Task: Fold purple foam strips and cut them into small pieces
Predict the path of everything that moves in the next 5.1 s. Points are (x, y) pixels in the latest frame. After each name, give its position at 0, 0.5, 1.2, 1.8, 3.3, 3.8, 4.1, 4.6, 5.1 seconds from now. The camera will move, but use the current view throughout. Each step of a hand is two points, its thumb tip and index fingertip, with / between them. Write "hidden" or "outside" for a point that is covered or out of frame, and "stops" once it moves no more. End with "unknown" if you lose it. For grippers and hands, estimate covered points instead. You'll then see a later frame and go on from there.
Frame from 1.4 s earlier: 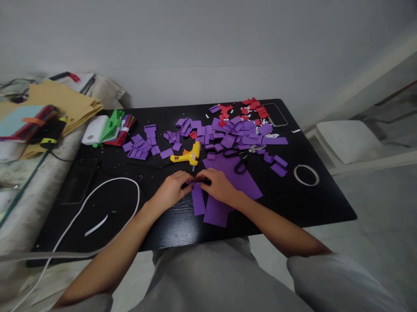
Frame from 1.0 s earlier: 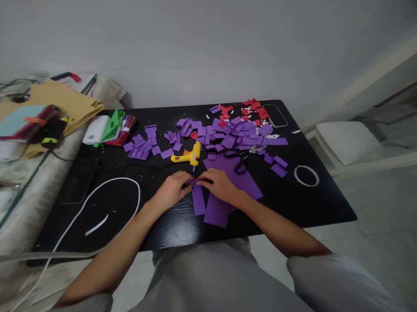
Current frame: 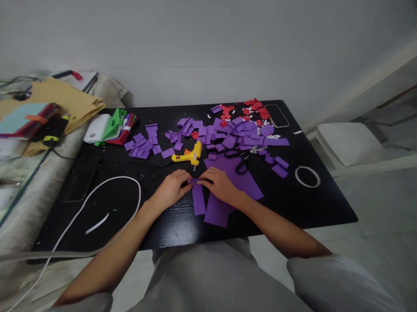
left hand: (193, 183)/(192, 184) (197, 185)/(194, 185) (198, 180)/(192, 180) (192, 179)/(195, 181) (195, 179)/(195, 178) (195, 178)/(194, 178) (195, 178)/(195, 178) (195, 179)/(196, 178) (198, 181)/(192, 176)
right hand: (197, 182)/(196, 182) (196, 184)/(203, 186) (198, 180)/(201, 178) (202, 179)/(199, 179) (202, 180)/(200, 177) (201, 180)/(199, 176) (199, 181)/(197, 175) (198, 180)/(197, 179) (199, 176)/(200, 175)

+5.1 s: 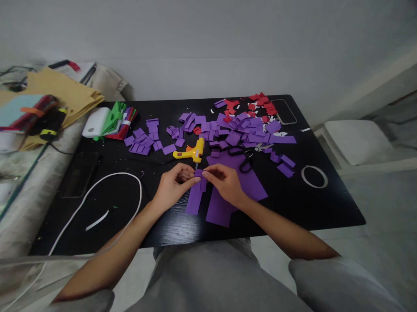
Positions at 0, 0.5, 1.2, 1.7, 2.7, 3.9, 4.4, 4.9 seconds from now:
long purple foam strip: (195, 192) (196, 192) (194, 193) (193, 193) (193, 193) (191, 200) (186, 198) (183, 198)
right hand: (201, 174)/(203, 173) (206, 170)/(206, 163) (201, 177)/(201, 171) (202, 175)/(201, 173) (203, 172)/(205, 173) (201, 180)/(202, 182) (208, 178)/(209, 179) (205, 180)/(207, 181)

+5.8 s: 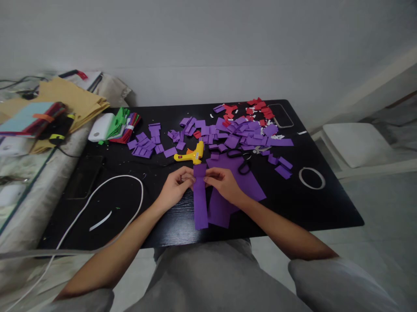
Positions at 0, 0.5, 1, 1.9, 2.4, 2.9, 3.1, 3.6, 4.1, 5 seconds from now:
long purple foam strip: (200, 197) (194, 201) (196, 200) (199, 203) (199, 201) (194, 186) (195, 191) (195, 190) (194, 190) (196, 186)
left hand: (198, 180)/(196, 178) (196, 178)/(198, 177) (198, 177)/(197, 180) (199, 181)/(196, 184) (196, 178)/(193, 181) (197, 178)/(197, 175) (196, 177)/(198, 175) (191, 179)/(197, 176) (192, 175)/(197, 173) (195, 171)/(193, 173)
right hand: (201, 179)/(202, 177) (204, 176)/(202, 174) (199, 179)/(203, 180) (198, 182)/(202, 184) (199, 180)/(203, 181) (207, 169)/(206, 173) (205, 169)/(205, 173) (205, 171)/(202, 175) (200, 179)/(201, 180) (201, 181)/(198, 168)

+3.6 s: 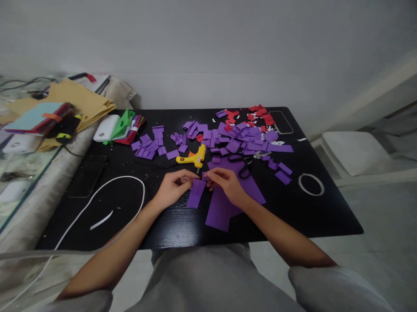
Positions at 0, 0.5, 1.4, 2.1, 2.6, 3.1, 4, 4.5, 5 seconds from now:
long purple foam strip: (196, 192) (195, 192) (197, 188) (199, 170) (201, 172) (202, 174) (202, 178) (201, 185) (201, 184)
left hand: (193, 182)/(198, 179) (193, 177)/(198, 176) (197, 174)/(195, 176) (198, 179)/(196, 173) (200, 180)/(193, 176) (200, 181)/(196, 178) (194, 181)/(201, 181) (199, 181)/(192, 175) (199, 180)/(198, 177)
right hand: (207, 174)/(204, 177) (201, 182)/(202, 182) (203, 183)/(200, 171) (203, 179)/(205, 176) (201, 180)/(206, 176) (203, 179)/(208, 174) (206, 179)/(205, 178) (202, 182)/(206, 172) (201, 183)/(204, 177)

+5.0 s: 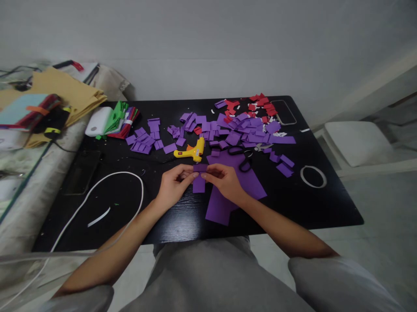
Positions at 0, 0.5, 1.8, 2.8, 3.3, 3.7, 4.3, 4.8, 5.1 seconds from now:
long purple foam strip: (199, 179) (199, 178) (196, 178) (198, 177) (204, 169) (200, 172) stops

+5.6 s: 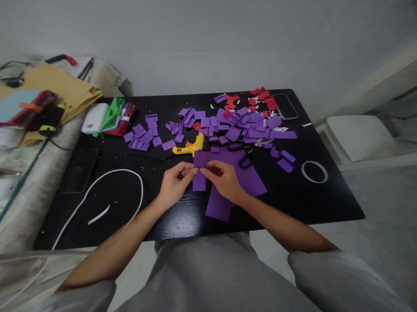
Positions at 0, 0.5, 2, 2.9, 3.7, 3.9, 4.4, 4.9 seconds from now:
long purple foam strip: (200, 171) (199, 171) (196, 170) (200, 170) (203, 179) (202, 181) (200, 178) (200, 178)

